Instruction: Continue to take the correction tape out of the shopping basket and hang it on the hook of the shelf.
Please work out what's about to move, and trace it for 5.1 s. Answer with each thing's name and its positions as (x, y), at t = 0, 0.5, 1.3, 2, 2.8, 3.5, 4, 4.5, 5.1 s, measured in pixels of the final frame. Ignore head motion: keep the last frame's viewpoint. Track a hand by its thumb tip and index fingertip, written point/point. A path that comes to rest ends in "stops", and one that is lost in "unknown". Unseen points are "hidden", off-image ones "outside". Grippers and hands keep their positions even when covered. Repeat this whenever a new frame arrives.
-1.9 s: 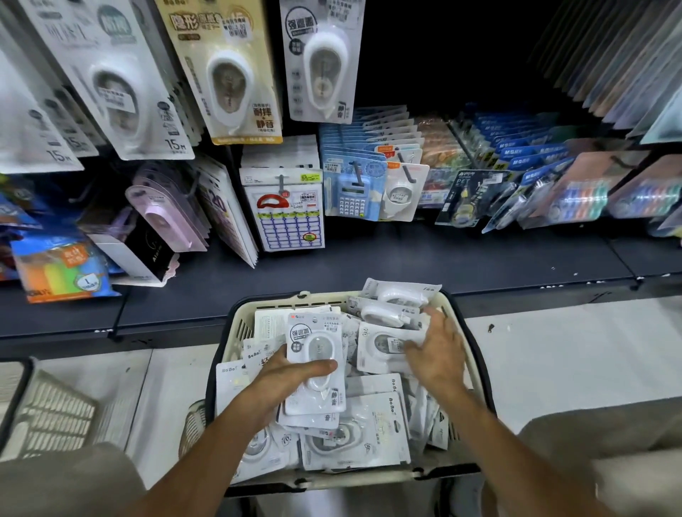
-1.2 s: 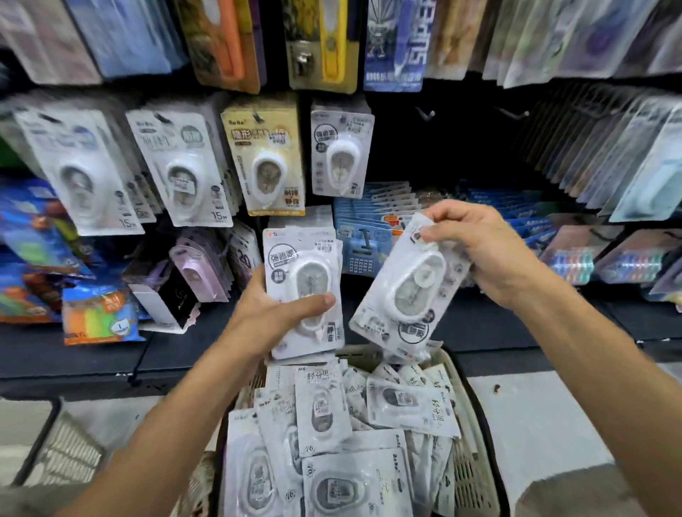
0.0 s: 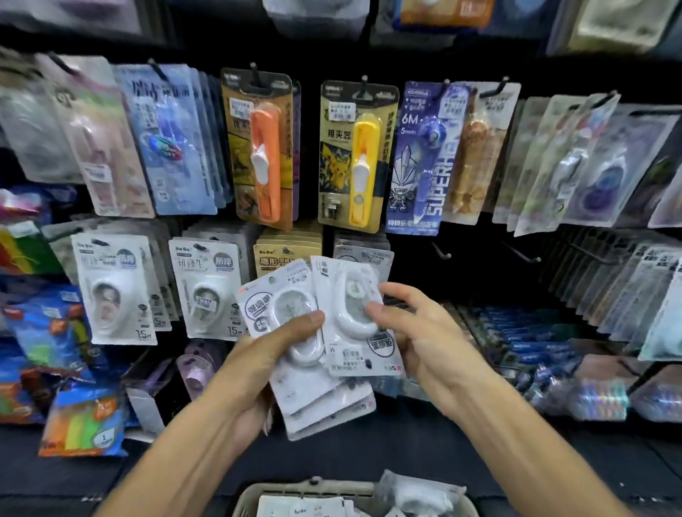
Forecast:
white correction tape pack with round logo: (356, 316) (365, 304) (399, 375) (397, 308) (375, 300) (338, 299) (376, 295) hidden hidden
white correction tape pack with round logo: (290, 333) (252, 314) (292, 372) (262, 343) (288, 322) (307, 367) (289, 327) (348, 307) (354, 282)
white correction tape pack with round logo and price sticker: hidden hidden hidden hidden hidden (311, 424) (272, 396) (294, 355) (289, 350)
left hand: (324, 329)/(325, 317) (302, 317)/(287, 295) (337, 376)/(330, 342) (304, 325)/(303, 309) (318, 318)/(316, 305) (318, 326)/(310, 303) (288, 303)/(270, 285) (296, 311)/(290, 299) (296, 307)/(281, 293)
right hand: (363, 306)/(370, 287) (370, 302)/(383, 276) (414, 366)/(390, 324) (405, 306)/(397, 287) (388, 286)/(393, 288) (356, 308)/(359, 312) (381, 308)/(391, 318) (368, 308)/(374, 306) (368, 319)/(399, 300)

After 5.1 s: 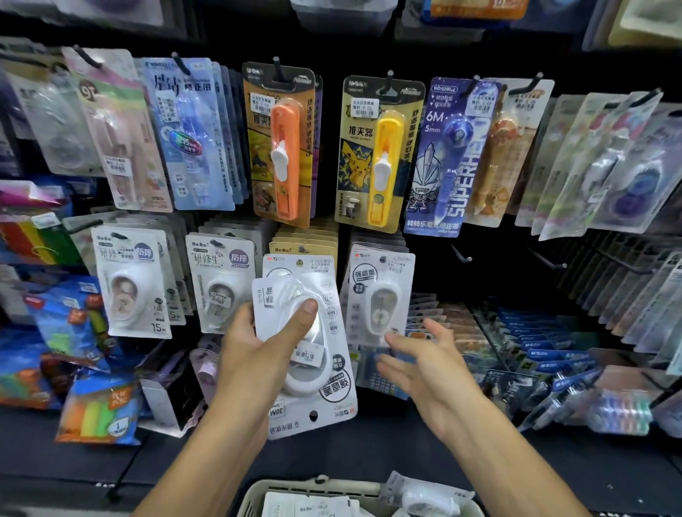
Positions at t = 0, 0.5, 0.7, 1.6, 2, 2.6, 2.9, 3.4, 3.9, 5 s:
white correction tape pack with round logo and price sticker: (305, 354) (323, 362) (329, 340) (359, 380) (398, 308) (378, 281) (373, 275) hidden hidden hidden
white correction tape pack with round logo: (299, 269) (310, 269) (296, 283) (342, 293) (287, 307) (298, 308) (322, 300) (386, 300) (397, 307) (372, 269)
left hand: (314, 311)/(297, 295) (333, 320)/(319, 302) (324, 310)/(314, 302) (367, 358)/(339, 314) (276, 288)/(273, 284) (286, 290)/(295, 290) (311, 285)/(319, 284) (335, 314)/(324, 268) (336, 326)/(319, 271) outside
right hand: (385, 323)/(416, 304) (343, 360)/(345, 332) (340, 345)/(343, 330) (370, 400)/(378, 375) (402, 318)/(392, 314) (379, 291)/(392, 293) (362, 320)/(378, 313) (385, 304)/(400, 277) (403, 308)/(411, 280) outside

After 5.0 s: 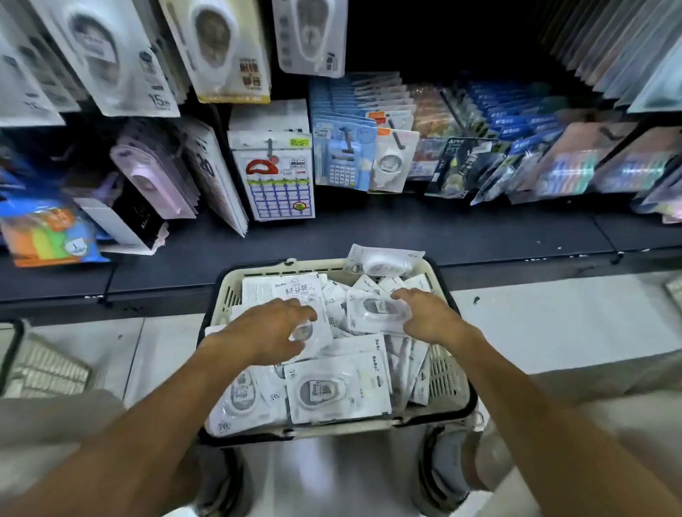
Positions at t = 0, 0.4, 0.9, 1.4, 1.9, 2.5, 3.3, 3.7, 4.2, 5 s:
white correction tape pack with round logo and price sticker: (384, 261) (384, 261) (370, 245) (271, 260) (267, 254) (245, 74) (230, 69) (264, 80) (274, 19) (316, 77)
white BoBo correction tape pack: (380, 312) (380, 312) (380, 312) (365, 311) (292, 268) (291, 86) (314, 9) (324, 34) (421, 3) (455, 49)
left hand: (302, 342)/(315, 318) (300, 346)/(308, 327) (311, 311)/(306, 297) (274, 246)/(269, 245) (262, 240)/(285, 262) (268, 60)/(275, 54) outside outside outside outside
right hand: (410, 329)/(392, 296) (408, 309)/(398, 280) (384, 253)/(388, 252) (360, 333)/(363, 297) (309, 297)/(286, 266) (315, 86)/(322, 71) (329, 44)/(358, 19) (326, 52)/(340, 38) (459, 6)/(443, 14) (492, 40)/(477, 41)

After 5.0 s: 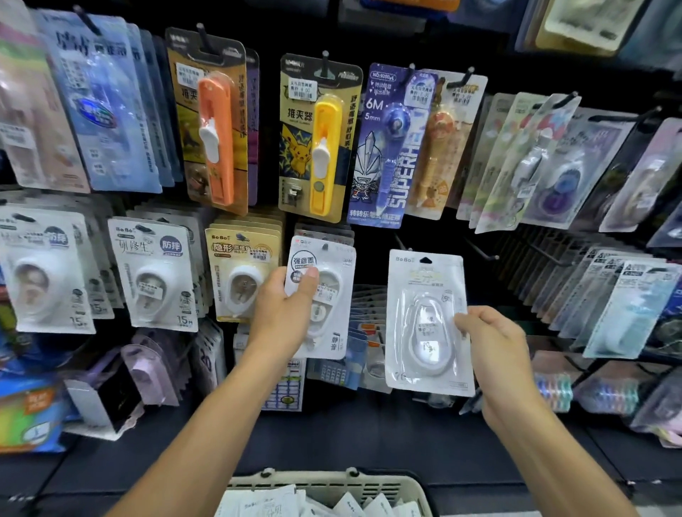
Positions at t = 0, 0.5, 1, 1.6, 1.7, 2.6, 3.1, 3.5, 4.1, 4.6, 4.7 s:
white correction tape pack with round logo and price sticker: (319, 297) (327, 269) stops
white BoBo correction tape pack: (428, 322) (378, 293) (378, 293) (378, 293) (378, 293) (378, 293) (378, 293) (378, 293) (378, 293) (378, 293) hidden
white BoBo correction tape pack: outside outside outside outside outside outside outside (353, 359) (422, 311) (425, 311) (383, 250)
white BoBo correction tape pack: hidden hidden hidden hidden hidden hidden (262, 468) (285, 385) (304, 319) (320, 327) (322, 326)
white BoBo correction tape pack: hidden hidden hidden hidden hidden hidden hidden hidden (336, 245) (348, 253) (346, 251)
left hand: (311, 264)/(314, 275) (296, 303)/(295, 287) outside outside outside outside outside/(302, 459) (304, 369)/(300, 339) (324, 305)/(312, 280) (337, 314)/(325, 287) (336, 312)/(324, 286)
right hand: (455, 321)/(444, 324) (432, 304)/(445, 291) outside outside outside outside (311, 496)/(323, 467) (350, 367)/(364, 318) (430, 305)/(429, 301) (429, 305)/(436, 311) (426, 310)/(450, 304)

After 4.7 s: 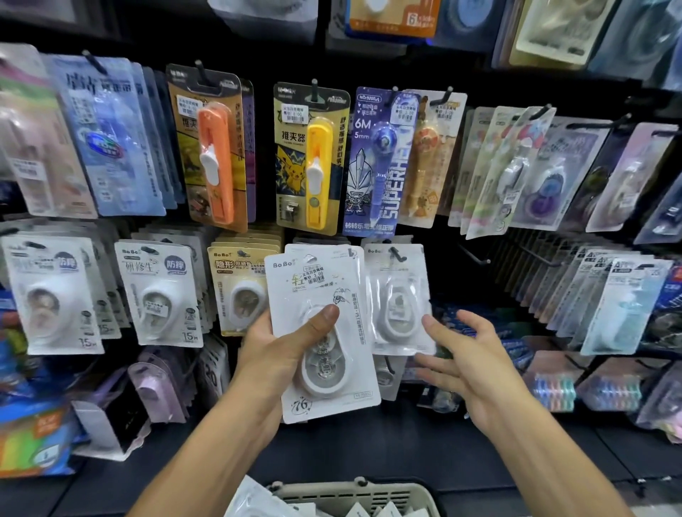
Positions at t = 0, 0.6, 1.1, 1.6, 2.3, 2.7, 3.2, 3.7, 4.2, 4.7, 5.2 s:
white BoBo correction tape pack: (322, 335) (417, 313) (415, 322) (369, 283) (369, 283) (369, 283) hidden hidden hidden hidden hidden
white BoBo correction tape pack: (343, 261) (301, 315) (308, 321) (311, 318) (418, 308) (413, 303) (386, 272) stops
white BoBo correction tape pack: (256, 503) (256, 503) (256, 503) (256, 503) (256, 503) (256, 503) (256, 503) (256, 503) (271, 515) outside outside
left hand: (335, 321)/(322, 296) (317, 306)/(305, 281) (318, 309)/(308, 285) (327, 315)/(313, 287) (306, 325)/(293, 266) (308, 338)/(301, 290) (312, 345)/(300, 298) outside outside outside outside
right hand: (422, 315)/(446, 308) (428, 315)/(427, 316) (433, 318)/(431, 312) (421, 321)/(451, 297) (425, 337)/(421, 332) (419, 332)/(413, 331) (411, 353)/(421, 345) outside outside outside outside

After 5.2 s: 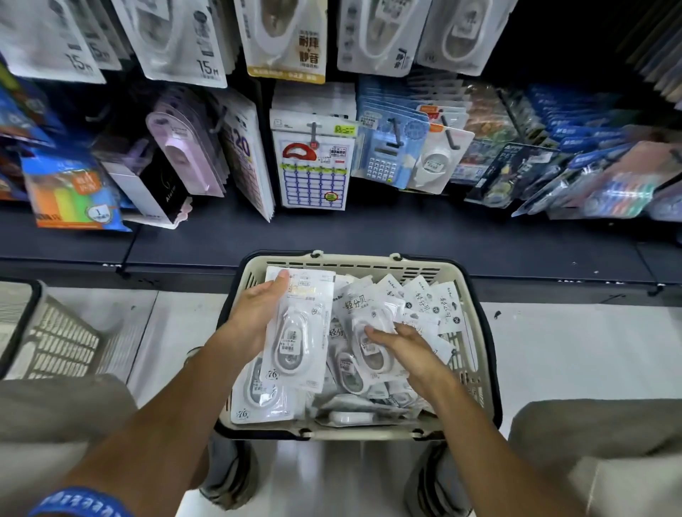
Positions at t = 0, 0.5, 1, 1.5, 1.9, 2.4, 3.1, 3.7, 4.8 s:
white BoBo correction tape pack: (372, 336) (384, 317) (384, 317) hidden hidden hidden hidden hidden hidden
white BoBo correction tape pack: (296, 328) (303, 337) (318, 316) (327, 284) (334, 275) (406, 148) (467, 1) outside outside
white BoBo correction tape pack: (347, 368) (361, 376) (352, 309) (329, 341) (335, 340) (380, 250) (441, 87) (439, 14) (461, 49)
white BoBo correction tape pack: hidden hidden hidden (405, 396) (410, 390) (608, 161) (598, 61) outside outside
left hand: (290, 271)/(301, 285) (294, 274)/(296, 287) (301, 261)/(309, 280) (348, 291)/(336, 272) (360, 289)/(330, 256) (429, 201)/(399, 115) (488, 101)/outside outside outside
right hand: (362, 330)/(367, 327) (352, 359)/(349, 358) (339, 282)/(345, 270) (363, 284)/(355, 272) (433, 361)/(434, 356) (643, 98)/(616, 114) outside outside outside

